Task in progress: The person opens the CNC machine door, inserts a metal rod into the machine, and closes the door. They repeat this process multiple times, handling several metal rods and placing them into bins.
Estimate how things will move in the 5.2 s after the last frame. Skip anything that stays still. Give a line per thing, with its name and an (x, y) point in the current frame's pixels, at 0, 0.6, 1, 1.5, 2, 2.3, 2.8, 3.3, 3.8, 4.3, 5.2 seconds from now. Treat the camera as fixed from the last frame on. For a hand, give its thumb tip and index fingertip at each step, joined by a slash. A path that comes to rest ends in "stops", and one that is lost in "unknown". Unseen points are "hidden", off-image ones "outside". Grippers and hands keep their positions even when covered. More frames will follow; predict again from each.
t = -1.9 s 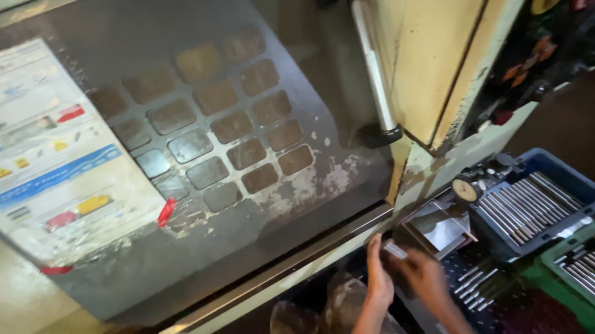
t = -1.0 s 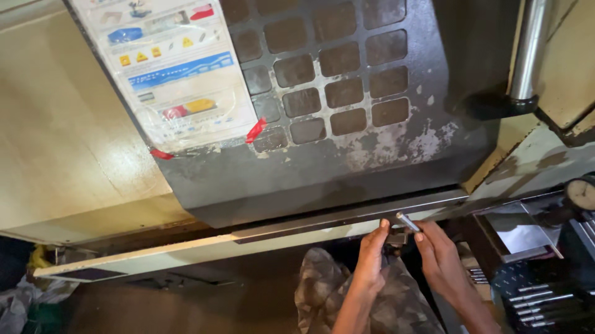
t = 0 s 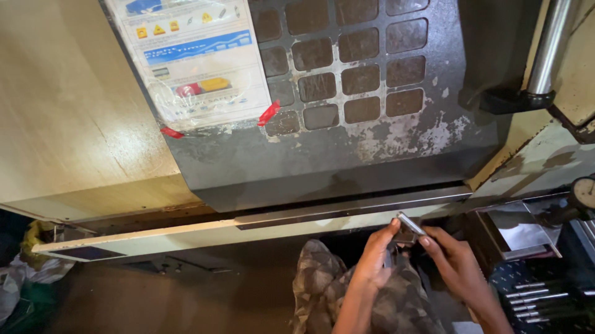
shiny steel rod: (414, 227) (413, 236) (414, 235) (399, 259) (409, 255) (400, 256) (415, 268) (393, 243) (410, 234) (404, 234) (392, 241)
slotted metal gauge plate: (406, 233) (406, 238) (408, 239) (397, 259) (408, 259) (396, 256) (355, 243) (351, 218) (333, 230) (345, 246) (368, 275)
square silver gauge plate: hidden hidden hidden (375, 272) (362, 268) (355, 266) (344, 262) (359, 247) (375, 246) stops
left hand: (394, 222)/(404, 232) (396, 230)/(405, 238) (394, 229)/(406, 240) (390, 241)/(394, 254) (401, 246)/(411, 254) (390, 245)/(395, 255) (347, 229)/(355, 237) (339, 219)/(356, 215) (316, 226)/(325, 221) (378, 237)/(385, 249) (369, 228)/(381, 246)
right hand: (425, 241)/(420, 234) (422, 253)/(424, 236) (422, 251)/(426, 236) (401, 278)/(398, 263) (414, 280)/(415, 279) (400, 274)/(398, 265) (399, 276)/(394, 275) (375, 246)/(369, 242) (393, 244)/(389, 241) (394, 242)/(390, 242) (397, 252)/(397, 240)

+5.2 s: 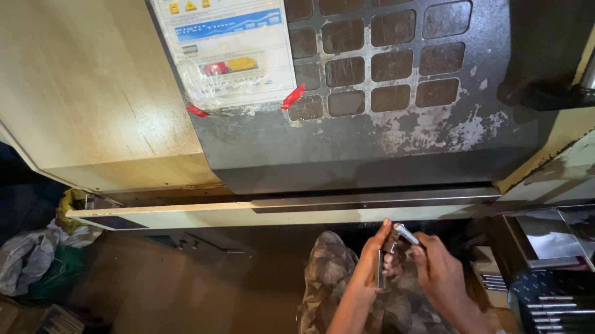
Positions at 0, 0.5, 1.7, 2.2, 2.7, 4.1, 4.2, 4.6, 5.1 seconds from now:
shiny steel rod: (409, 236) (401, 251) (408, 263) (409, 266) (397, 249) (422, 227) (412, 224) (378, 254) (423, 246)
square silver gauge plate: (392, 243) (398, 254) (406, 258) (408, 258) (396, 250) (396, 240) (394, 243) (376, 242) (425, 241)
left hand: (385, 221)/(396, 241) (395, 228)/(399, 258) (403, 235)/(407, 254) (402, 235)/(410, 257) (388, 230)/(401, 251) (387, 219)/(392, 240) (386, 219)/(395, 237) (361, 215)/(377, 219) (405, 216)/(412, 214)
right hand: (413, 248)/(415, 235) (409, 262)/(407, 255) (401, 275)/(399, 275) (400, 277)/(402, 276) (410, 260)/(405, 268) (406, 231)/(406, 241) (400, 230)/(395, 235) (379, 258)/(389, 251) (425, 258)/(432, 242)

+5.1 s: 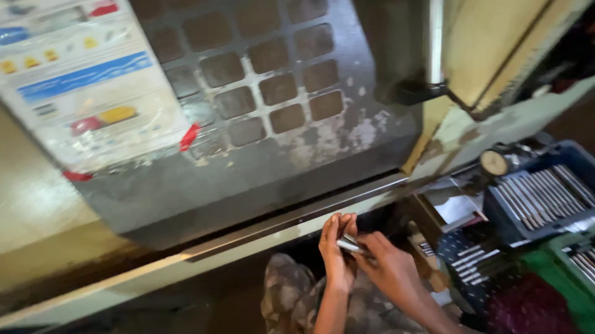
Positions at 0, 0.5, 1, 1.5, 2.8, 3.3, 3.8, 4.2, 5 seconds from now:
shiny steel rod: (351, 246) (486, 189) (510, 195) (541, 189) hidden hidden hidden hidden hidden
square silver gauge plate: (352, 241) (491, 183) hidden hidden hidden hidden hidden hidden hidden
bunch of steel rods: hidden outside outside outside outside outside outside outside (487, 264)
left hand: (333, 221)/(339, 217) (334, 246)/(339, 240) (379, 237)/(382, 233) (496, 244)/(496, 240) (499, 251)/(492, 241) (499, 248)/(492, 237) (505, 244)/(501, 230) (547, 234)/(555, 238) (483, 217)/(490, 217)
right hand: (356, 257)/(358, 240) (479, 189)/(490, 195) (506, 198)/(519, 196) (526, 189)/(542, 178) outside outside outside outside (512, 253)/(510, 241)

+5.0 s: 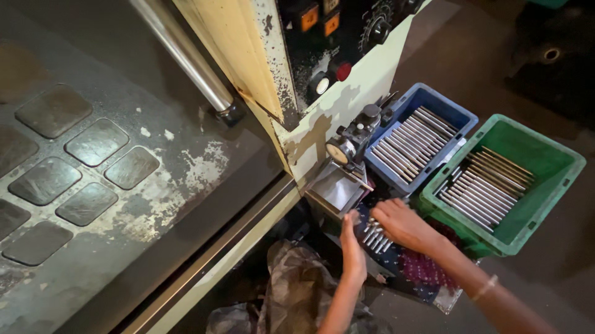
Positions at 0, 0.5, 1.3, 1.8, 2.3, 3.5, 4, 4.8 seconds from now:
bunch of steel rods: (493, 181) (493, 181) (496, 169) (488, 179) (483, 181) (373, 268) (387, 270) (377, 241)
left hand: (343, 212)/(356, 203) (381, 220)/(357, 203) (398, 240)/(375, 215) (392, 247)/(371, 219) (374, 249)/(364, 230) (353, 223)/(373, 215) (358, 225)/(376, 219) (351, 247)/(373, 248)
right hand: (384, 227)/(378, 218) (372, 227)/(363, 211) (474, 169)/(477, 142) (465, 177)/(475, 152) (462, 176)/(479, 163) (353, 249)/(362, 248) (366, 249)/(378, 248) (376, 241)/(365, 229)

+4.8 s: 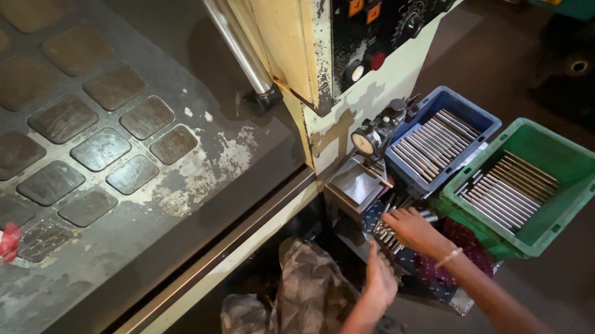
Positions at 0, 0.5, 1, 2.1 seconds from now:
steel rod with bored end: hidden hidden (393, 237) (307, 256)
left hand: (371, 236)/(392, 240) (371, 225)/(375, 229) (402, 241)/(399, 221) (247, 238)/(261, 254)
right hand: (396, 232)/(385, 219) (390, 236)/(372, 213) (387, 227)/(389, 196) (300, 247)/(282, 254)

